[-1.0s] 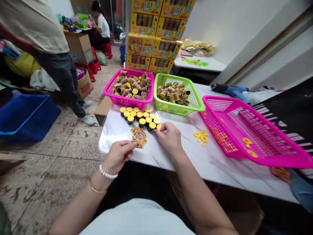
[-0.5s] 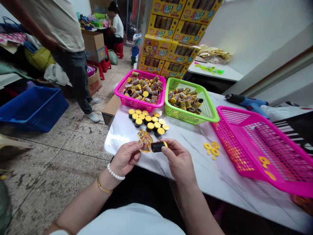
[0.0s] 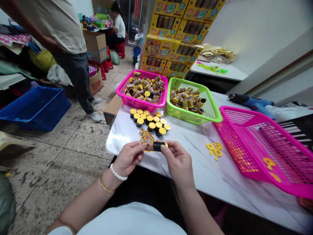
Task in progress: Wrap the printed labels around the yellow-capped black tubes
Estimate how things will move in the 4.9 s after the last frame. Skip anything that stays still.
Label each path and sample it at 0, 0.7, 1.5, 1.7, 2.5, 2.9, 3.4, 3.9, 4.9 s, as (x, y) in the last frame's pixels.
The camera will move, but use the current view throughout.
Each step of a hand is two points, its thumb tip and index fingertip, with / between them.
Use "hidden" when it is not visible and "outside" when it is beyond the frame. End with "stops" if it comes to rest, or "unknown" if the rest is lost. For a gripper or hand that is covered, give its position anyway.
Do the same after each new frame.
yellow-capped black tube: (159, 146) (151, 154) (149, 155) (147, 154) (145, 160) (146, 160) (144, 158) (145, 161) (145, 161)
yellow printed label sleeve: (149, 146) (141, 150) (146, 153) (145, 152) (144, 158) (146, 158) (144, 156) (145, 159) (145, 159)
left hand: (148, 144)/(144, 149) (151, 155)/(148, 147) (149, 157)/(148, 148) (147, 157)/(148, 148) (144, 152)/(144, 153) (146, 153)/(145, 156) (145, 152)/(143, 158) (146, 152)/(144, 159) (147, 151)/(145, 160)
right hand: (162, 144)/(162, 144) (153, 161)/(155, 151) (152, 160)/(154, 153) (148, 161)/(151, 155) (150, 161)/(150, 157) (149, 166)/(150, 162) (149, 163)/(148, 160) (149, 167)/(151, 157) (150, 164)/(150, 161)

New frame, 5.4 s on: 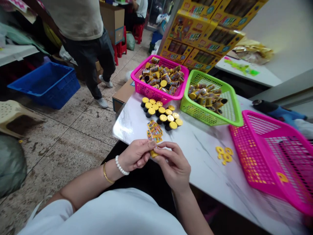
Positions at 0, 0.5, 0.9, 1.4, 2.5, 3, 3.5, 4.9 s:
yellow-capped black tube: (172, 126) (172, 126) (172, 126) (172, 126) (172, 126) (172, 126) (172, 127) (176, 139)
yellow printed label sleeve: hidden hidden hidden (161, 141) (149, 142) (146, 142) (148, 147) (144, 141)
left hand: (158, 141)/(152, 150) (159, 144)/(155, 139) (153, 129)/(152, 131) (152, 142)/(153, 144) (148, 141)/(148, 143) (143, 138)/(141, 141) (142, 144)/(146, 141) (142, 142)/(140, 142)

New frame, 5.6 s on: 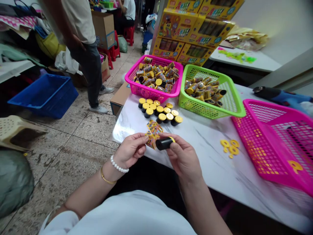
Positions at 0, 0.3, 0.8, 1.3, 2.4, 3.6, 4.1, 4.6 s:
yellow-capped black tube: (165, 143) (165, 144) (164, 144) (156, 149) (155, 151) (214, 96) hidden hidden
yellow printed label sleeve: (153, 141) (153, 142) (153, 143) (149, 145) (152, 148) (213, 96) hidden hidden
yellow-capped black tube: (177, 121) (177, 121) (177, 121) (177, 121) (177, 121) (177, 121) (177, 121) (182, 131)
left hand: (151, 137)/(146, 139) (152, 137)/(148, 139) (149, 137)/(147, 141) (156, 153)/(154, 141) (159, 149)/(155, 148) (159, 145)/(157, 142) (155, 132)/(154, 131) (156, 139)/(156, 139)
right hand: (170, 142)/(164, 136) (166, 142)/(166, 138) (161, 143)/(164, 140) (156, 155)/(161, 143) (159, 152)/(159, 149) (206, 113)/(227, 96) (181, 126)/(186, 126) (183, 136)/(189, 138)

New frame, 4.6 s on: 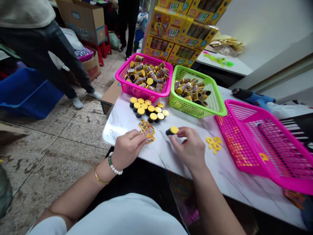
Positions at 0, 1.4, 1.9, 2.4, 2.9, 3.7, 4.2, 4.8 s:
yellow-capped black tube: (172, 131) (172, 133) (172, 133) (172, 133) (157, 145) (153, 145) (149, 149) (142, 156)
yellow printed label sleeve: (149, 138) (141, 143) (140, 141) (137, 147) (142, 143) (142, 143) (140, 148) (138, 154)
left hand: (147, 140)/(147, 140) (138, 143)/(138, 145) (139, 142)/(138, 142) (139, 145)/(134, 148) (140, 143)/(132, 146) (139, 139)/(135, 142) unknown
right hand: (173, 135)/(179, 137) (146, 144)/(145, 149) (142, 146)/(142, 152) (163, 136)/(165, 131) (162, 147)/(160, 136) (154, 146)/(156, 139) unknown

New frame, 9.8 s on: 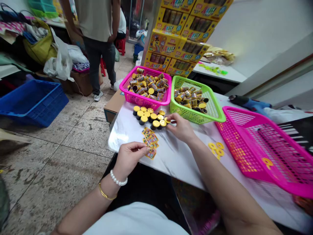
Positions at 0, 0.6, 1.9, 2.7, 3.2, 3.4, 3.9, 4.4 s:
yellow-capped black tube: (167, 121) (165, 149) (163, 152) (154, 152) (156, 155) (157, 156) (154, 156) (153, 157)
left hand: (153, 150)/(148, 148) (153, 147)/(151, 149) (150, 144)/(149, 150) (158, 161)/(157, 146) (159, 151)/(154, 155) (158, 153)/(155, 155) (156, 142)/(153, 156) (158, 145)/(153, 157)
right hand: (168, 125)/(169, 120) (169, 146)/(165, 145) (160, 153)/(163, 147) (160, 160)/(158, 152) (158, 158)/(155, 147) (162, 157)/(158, 150) (159, 157)/(159, 152) (158, 160)/(158, 155)

